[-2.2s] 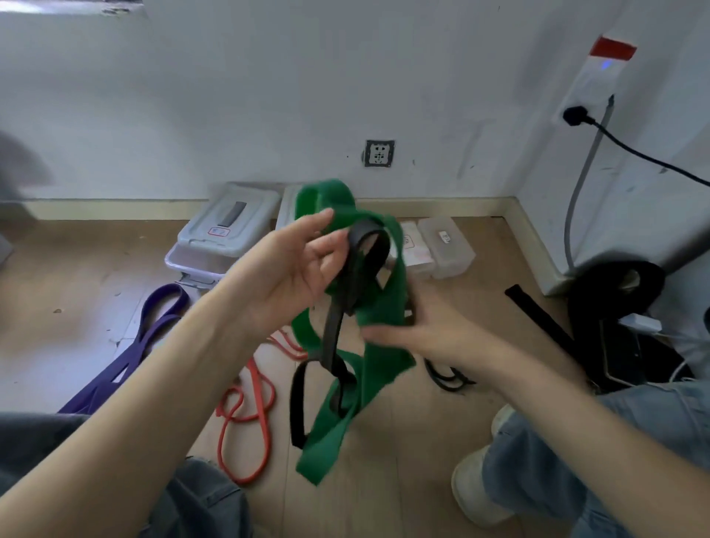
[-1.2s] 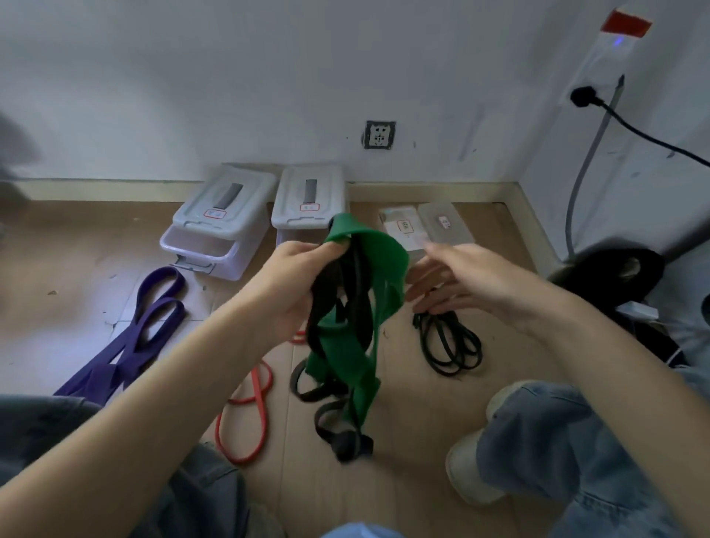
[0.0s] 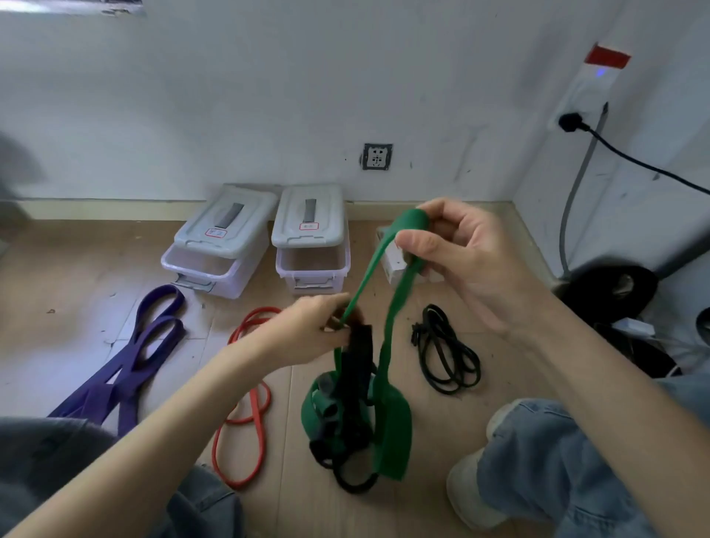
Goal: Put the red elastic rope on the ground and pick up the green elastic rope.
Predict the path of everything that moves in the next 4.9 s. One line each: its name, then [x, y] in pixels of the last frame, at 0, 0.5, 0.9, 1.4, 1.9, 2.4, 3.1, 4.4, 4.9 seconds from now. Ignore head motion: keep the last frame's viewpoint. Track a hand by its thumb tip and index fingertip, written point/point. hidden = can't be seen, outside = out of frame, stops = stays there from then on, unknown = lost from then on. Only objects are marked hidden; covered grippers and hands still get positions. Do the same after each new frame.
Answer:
green elastic band: [386, 366] [380, 378] [401, 341] [368, 243] [405, 301] [356, 323] [400, 289] [383, 300] [319, 328]
black elastic band: [353, 399] [353, 446] [353, 446] [371, 418] [382, 442] [367, 427] [363, 368] [360, 368] [350, 350]
left hand: [350, 328]/[358, 324] [374, 323]/[348, 318] [411, 337]/[414, 309] [370, 188]/[369, 196] [432, 342]/[424, 323] [367, 242]/[375, 251] [329, 301]/[353, 285] [358, 321]/[366, 263] [321, 253]/[327, 256]
right hand: [392, 239]/[398, 226] [400, 334]/[390, 271] [399, 246]/[378, 234] [359, 366]/[342, 306] [436, 191]/[420, 200] [356, 356]/[348, 338] [415, 233]/[411, 236] [395, 262]/[396, 254] [376, 300]/[379, 249]

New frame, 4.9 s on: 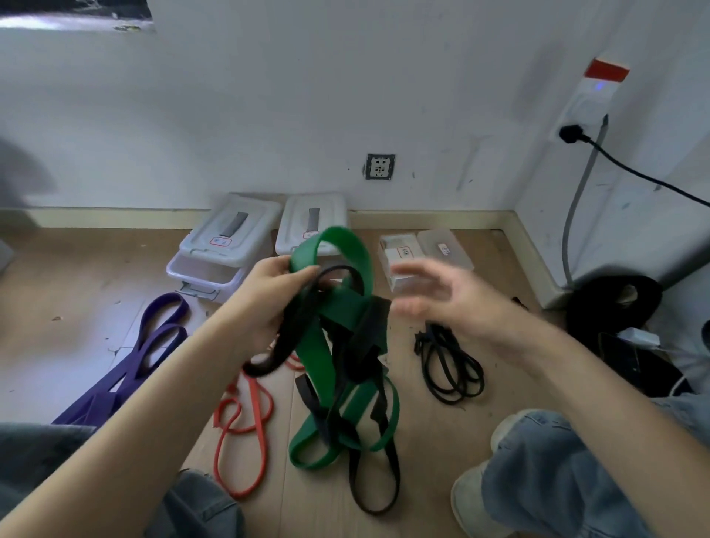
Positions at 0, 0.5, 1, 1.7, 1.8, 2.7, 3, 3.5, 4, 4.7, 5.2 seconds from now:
green elastic band: [324, 338] [368, 388] [367, 362] [360, 399] [357, 404] [352, 428] [352, 428] [418, 403] [373, 396] [330, 408] [351, 390]
black elastic band: [355, 361] [407, 360] [357, 318] [345, 320] [346, 325] [381, 316] [404, 331] [422, 312] [389, 271] [376, 355] [422, 330]
left hand: [326, 263]/[331, 266] [298, 235]/[284, 262] [382, 312]/[378, 303] [379, 319]/[366, 309] [371, 328]/[364, 316] [357, 277]/[335, 244] [379, 404]/[377, 358] [415, 428]/[411, 367] [383, 366]/[393, 358] [370, 311]/[359, 296] [361, 312]/[364, 336]
right hand: [381, 311]/[383, 260] [419, 268]/[423, 283] [423, 268]/[436, 276] [362, 346]/[361, 263] [367, 319]/[369, 294] [385, 292]/[383, 308] [410, 253]/[400, 268] [441, 220]/[425, 235] [412, 220]/[398, 232] [378, 347]/[371, 316] [420, 263]/[399, 263]

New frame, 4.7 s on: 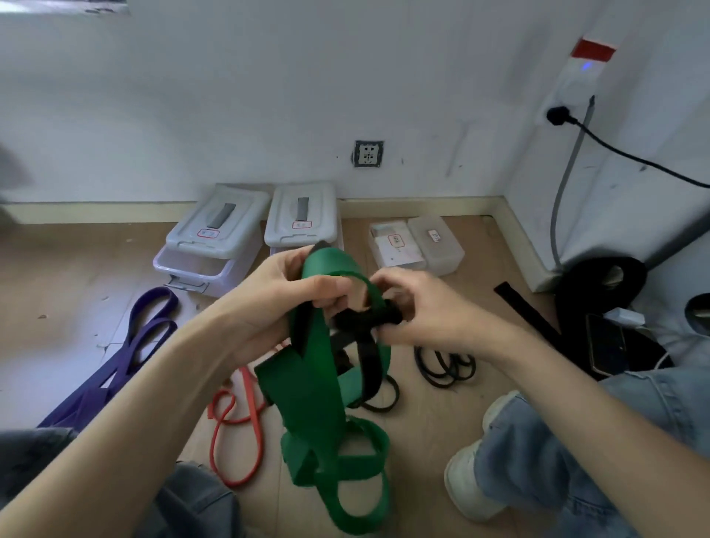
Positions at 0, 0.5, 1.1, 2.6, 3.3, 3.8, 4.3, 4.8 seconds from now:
green elastic band: [313, 388] [336, 371] [330, 355] [376, 443] [376, 443] [376, 443] [376, 443] [379, 408]
black elastic band: [364, 338] [407, 311] [317, 392] [328, 301] [432, 349] [372, 328] [377, 309] [366, 337]
left hand: [357, 294]/[346, 280] [349, 297]/[353, 321] [350, 217]/[355, 241] [314, 268]/[312, 281] [427, 379]/[444, 372] [358, 242]/[356, 234] [385, 282]/[393, 280] [382, 313]/[373, 313]
right hand: [367, 331]/[359, 301] [406, 246]/[385, 246] [331, 385]/[334, 376] [396, 290]/[392, 308] [418, 206]/[400, 244] [381, 276]/[377, 292] [409, 244]/[380, 256] [393, 243]/[388, 256]

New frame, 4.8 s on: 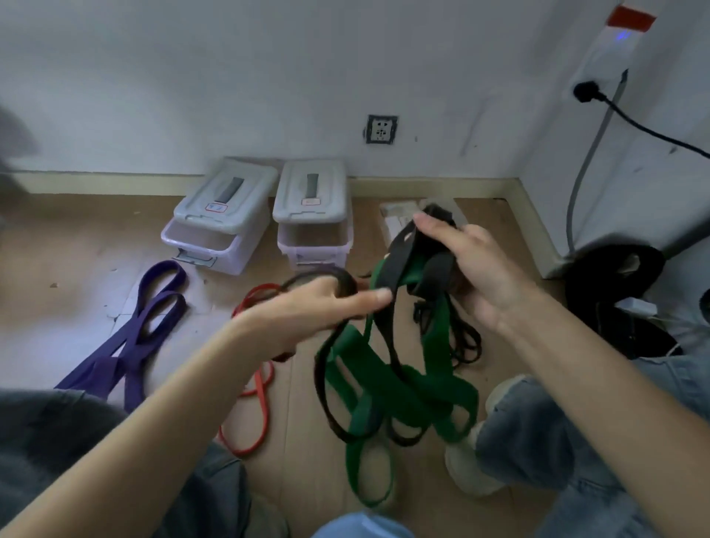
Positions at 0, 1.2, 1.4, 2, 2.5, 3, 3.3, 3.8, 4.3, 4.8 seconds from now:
green elastic band: [394, 383] [326, 346] [320, 355] [359, 315] [338, 330] [385, 290] [368, 278] [362, 301] [344, 274] [367, 286]
black elastic band: [383, 311] [316, 362] [352, 382] [383, 405] [383, 405] [383, 405] [383, 405] [383, 405] [396, 390] [334, 419]
left hand: [397, 289]/[386, 290] [391, 255]/[388, 224] [385, 242]/[383, 215] [414, 269]/[404, 261] [375, 204]/[366, 220] [405, 322]/[419, 290] [421, 187]/[427, 188] [306, 188]/[361, 226] [346, 157]/[353, 187] [354, 182]/[382, 213]
right hand: [410, 218]/[404, 232] [389, 283]/[374, 235] [374, 297]/[358, 245] [432, 198]/[400, 194] [360, 337]/[349, 311] [380, 245]/[375, 238] [402, 260]/[363, 254] [360, 275]/[357, 260] [388, 221]/[365, 268] [347, 309]/[342, 282]

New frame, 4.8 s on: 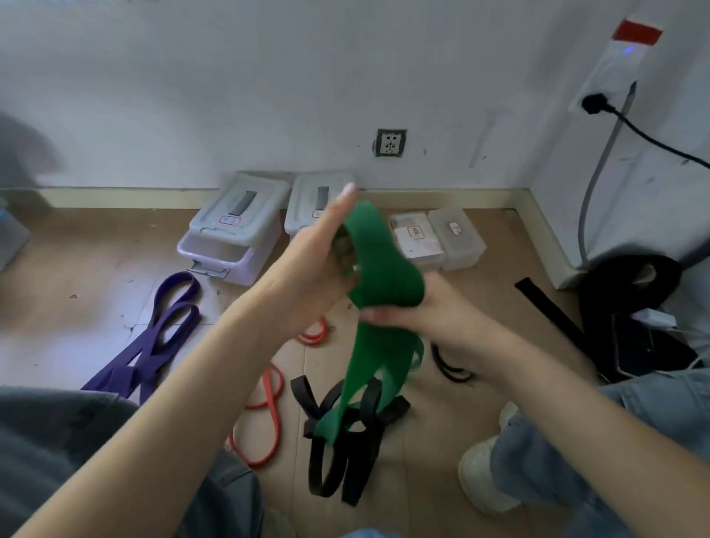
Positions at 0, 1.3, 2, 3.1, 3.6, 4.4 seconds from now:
green elastic band: [379, 300] [407, 332] [354, 297] [344, 319] [369, 373] [369, 373]
black elastic band: [349, 433] [444, 336] [350, 350] [376, 335] [398, 342] [354, 291]
left hand: [367, 199]/[394, 227] [357, 324]/[336, 322] [329, 173]/[341, 176] [323, 202]/[313, 215] [412, 356]/[412, 278] [350, 180]/[355, 208]
right hand: [360, 322]/[355, 295] [415, 250]/[411, 268] [409, 331]/[397, 266] [415, 277]/[410, 271] [419, 238]/[412, 242] [393, 313]/[382, 298]

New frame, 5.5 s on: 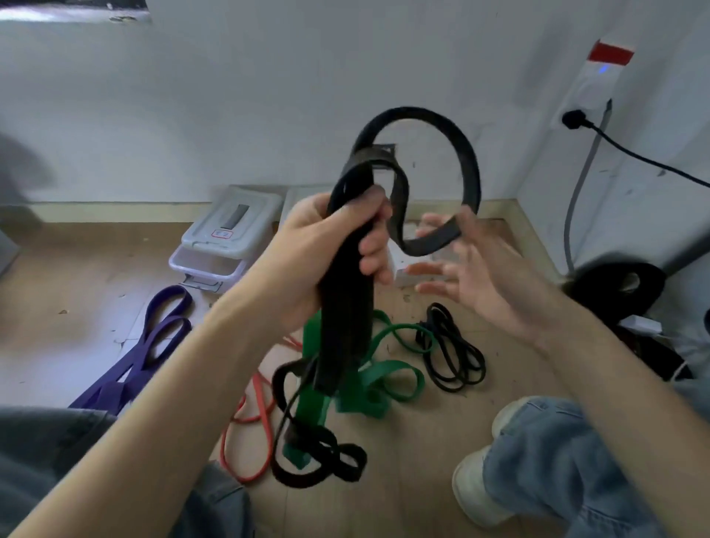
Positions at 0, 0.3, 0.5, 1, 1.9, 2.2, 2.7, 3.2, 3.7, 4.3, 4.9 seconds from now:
green elastic band: [361, 388] [361, 388] [361, 388] [361, 388] [361, 388] [361, 388] [361, 388] [361, 388] [366, 387] [318, 343] [365, 404]
black elastic band: [349, 288] [343, 326] [361, 316] [355, 303] [374, 278] [336, 296] [408, 309] [372, 339] [438, 303] [407, 310] [383, 288]
left hand: [383, 202]/[384, 225] [356, 206]/[357, 223] [404, 336]/[419, 340] [367, 313]/[364, 310] [366, 253]/[360, 260] [358, 248]/[357, 243] [349, 370]/[349, 365] [378, 306]/[383, 303] [372, 367]/[359, 355] [319, 249]/[323, 241] [350, 279]/[360, 281]
right hand: [455, 209]/[418, 222] [332, 360]/[333, 359] [392, 251]/[378, 258] [404, 300]/[406, 308] [404, 285]/[391, 265] [385, 298]/[379, 264] [427, 229]/[415, 255] [376, 333]/[357, 288] [433, 242]/[424, 230] [412, 245]/[402, 249] [389, 251]/[378, 243]

